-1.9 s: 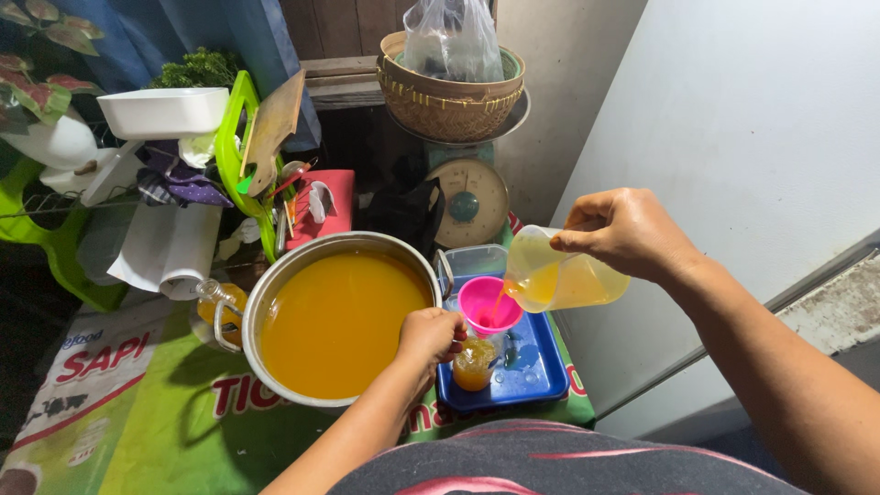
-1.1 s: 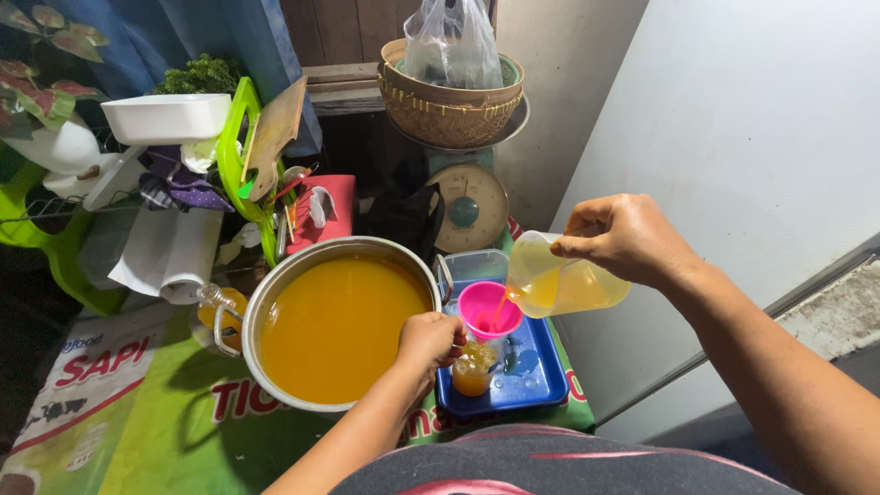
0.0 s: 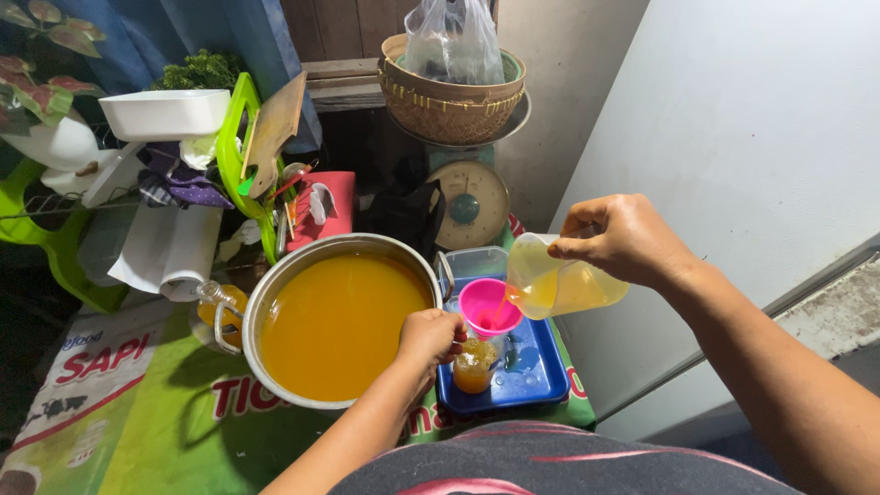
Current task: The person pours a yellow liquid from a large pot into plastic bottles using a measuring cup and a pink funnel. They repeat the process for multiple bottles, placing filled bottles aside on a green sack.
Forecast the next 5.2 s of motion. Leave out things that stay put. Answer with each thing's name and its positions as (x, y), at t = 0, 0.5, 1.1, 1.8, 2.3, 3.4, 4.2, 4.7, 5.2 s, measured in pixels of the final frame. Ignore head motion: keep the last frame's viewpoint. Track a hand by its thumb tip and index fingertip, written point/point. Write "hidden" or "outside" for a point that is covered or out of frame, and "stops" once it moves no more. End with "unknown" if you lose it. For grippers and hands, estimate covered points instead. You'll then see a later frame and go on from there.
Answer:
translucent plastic measuring cup: (564, 278) (563, 279) (561, 280) (561, 281) (557, 282) (547, 279) (542, 277) (525, 224) (418, 260)
left hand: (458, 321)/(460, 330) (458, 320)/(460, 329) (459, 321)/(460, 329) (459, 321)/(460, 329) (458, 319)/(461, 328) (458, 320)/(460, 329) (457, 317)/(458, 327) (412, 274)/(395, 264) (336, 286)/(296, 262)
right hand: (553, 251)/(566, 247) (551, 252)/(564, 248) (549, 256)/(563, 251) (547, 258)/(560, 253) (545, 261)/(556, 251) (535, 268)/(551, 257) (536, 265)/(552, 257) (573, 206)/(569, 221) (469, 238)/(466, 255)

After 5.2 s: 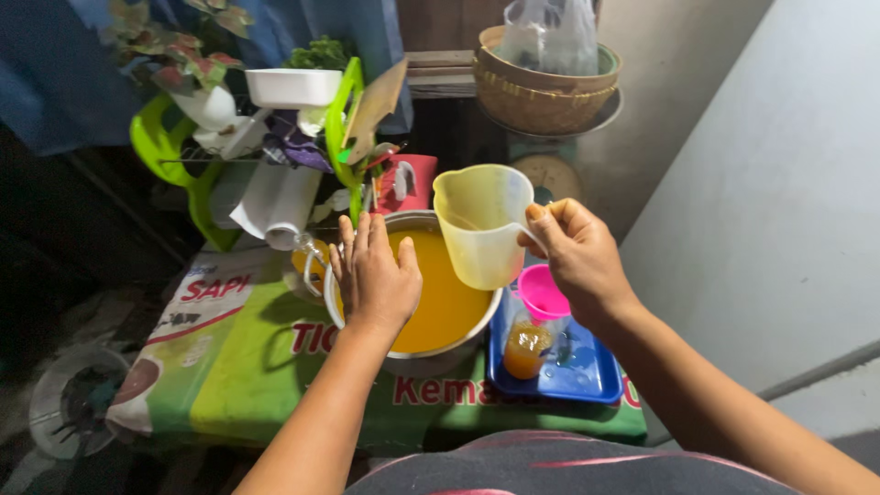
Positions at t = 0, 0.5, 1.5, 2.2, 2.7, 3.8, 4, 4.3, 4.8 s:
translucent plastic measuring cup: (484, 226) (407, 244) (404, 285) (409, 280) (437, 213) (619, 184) (632, 193) (635, 220) (639, 246)
left hand: (407, 242)/(376, 216) (353, 241)/(331, 216) (360, 264)/(346, 233) (351, 253)/(336, 225) (364, 234)/(350, 207) (493, 243)/(482, 239) (504, 260)/(495, 261) (511, 277)/(503, 282) (519, 291)/(505, 301)
right hand: (535, 210)/(530, 228) (439, 229)/(442, 243) (402, 298)/(405, 295) (434, 260)/(439, 271) (480, 198)/(482, 206) (691, 160)/(687, 177) (704, 165)/(700, 184) (694, 182)/(701, 195) (667, 195)/(669, 203)

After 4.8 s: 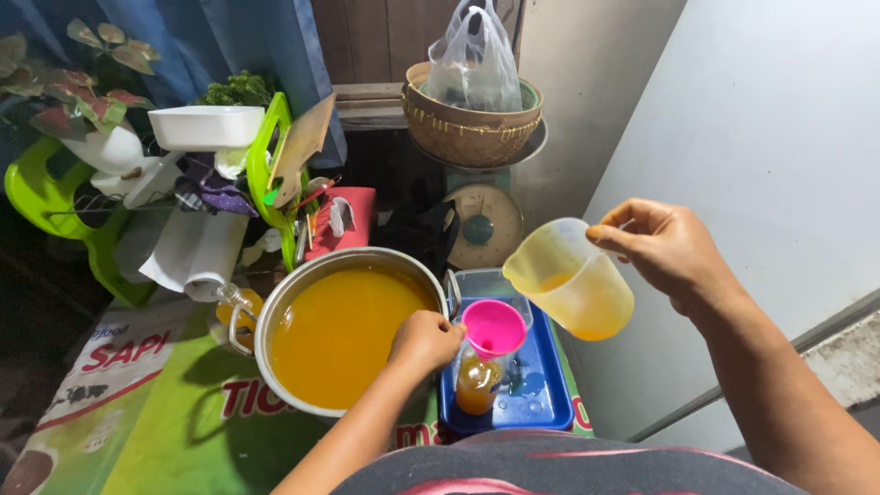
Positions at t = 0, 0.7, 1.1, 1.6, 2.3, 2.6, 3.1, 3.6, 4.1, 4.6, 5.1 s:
translucent plastic measuring cup: (572, 279) (572, 304) (574, 305) (580, 306) (578, 304) (577, 305) stops
right hand: (591, 229)/(594, 235) (577, 260)/(583, 261) (574, 262)/(580, 265) (571, 265)/(582, 265) (567, 265)/(580, 264) (566, 265)/(577, 264) (563, 266)/(573, 264) stops

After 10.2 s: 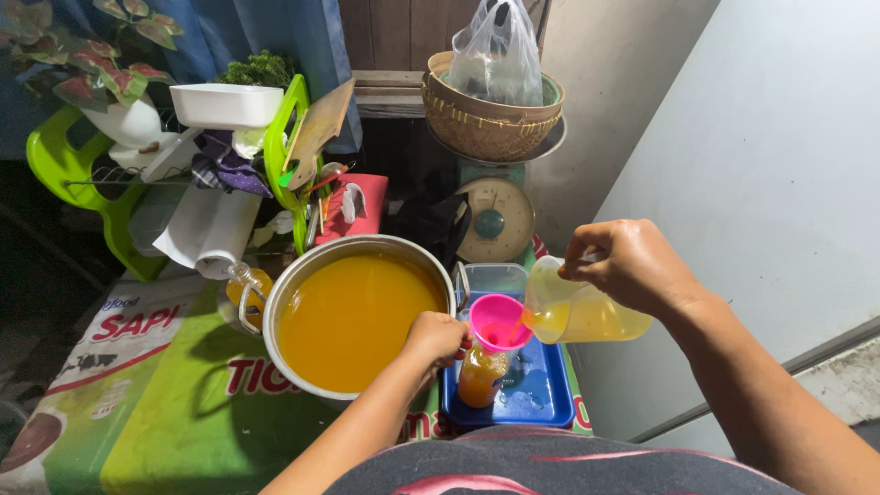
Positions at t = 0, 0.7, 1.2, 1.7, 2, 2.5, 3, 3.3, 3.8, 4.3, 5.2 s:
translucent plastic measuring cup: (582, 302) (580, 304) (572, 308) (567, 309) (564, 307) (556, 307) (551, 308) (563, 290) (533, 224) (433, 237) (375, 299)
left hand: (468, 329)/(468, 339) (468, 329)/(469, 339) (468, 329)/(469, 339) (468, 327)/(470, 337) (469, 326)/(470, 337) (469, 327)/(472, 337) (469, 326)/(471, 337) (468, 326)/(466, 337) (417, 304)/(423, 320) (344, 323)/(352, 331) (290, 293)/(296, 298)
right hand: (564, 275)/(571, 268) (563, 276)/(566, 268) (555, 282)/(555, 272) (546, 283)/(549, 272) (545, 280)/(548, 271) (535, 281)/(543, 274) (534, 282)/(542, 271) (557, 256)/(567, 249) (585, 189)/(582, 202) (485, 239)/(471, 217) (395, 311)/(385, 299)

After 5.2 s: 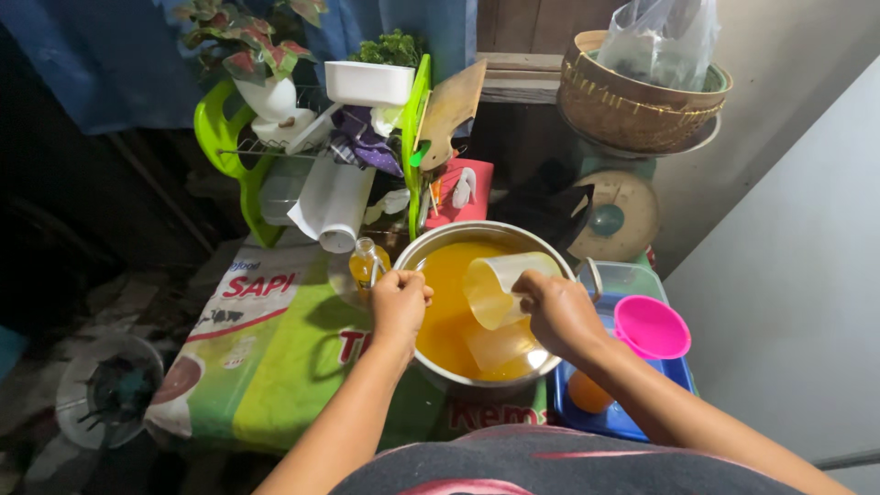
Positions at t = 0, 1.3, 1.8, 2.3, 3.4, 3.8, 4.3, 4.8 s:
translucent plastic measuring cup: (509, 289) (492, 319) (484, 307) (608, 234) (800, 289) (799, 297) (819, 311) (821, 313)
left hand: (420, 275)/(424, 280) (423, 279)/(426, 287) (404, 263)/(410, 272) (474, 263)/(479, 271) (600, 324)/(592, 340) (597, 330)/(598, 341) stops
right hand: (529, 302)/(519, 290) (506, 322)/(500, 313) (524, 294)/(517, 288) (700, 203)/(688, 203) (859, 237)/(847, 242) (844, 249)/(832, 252) (845, 261)/(836, 266) (833, 264)/(831, 267)

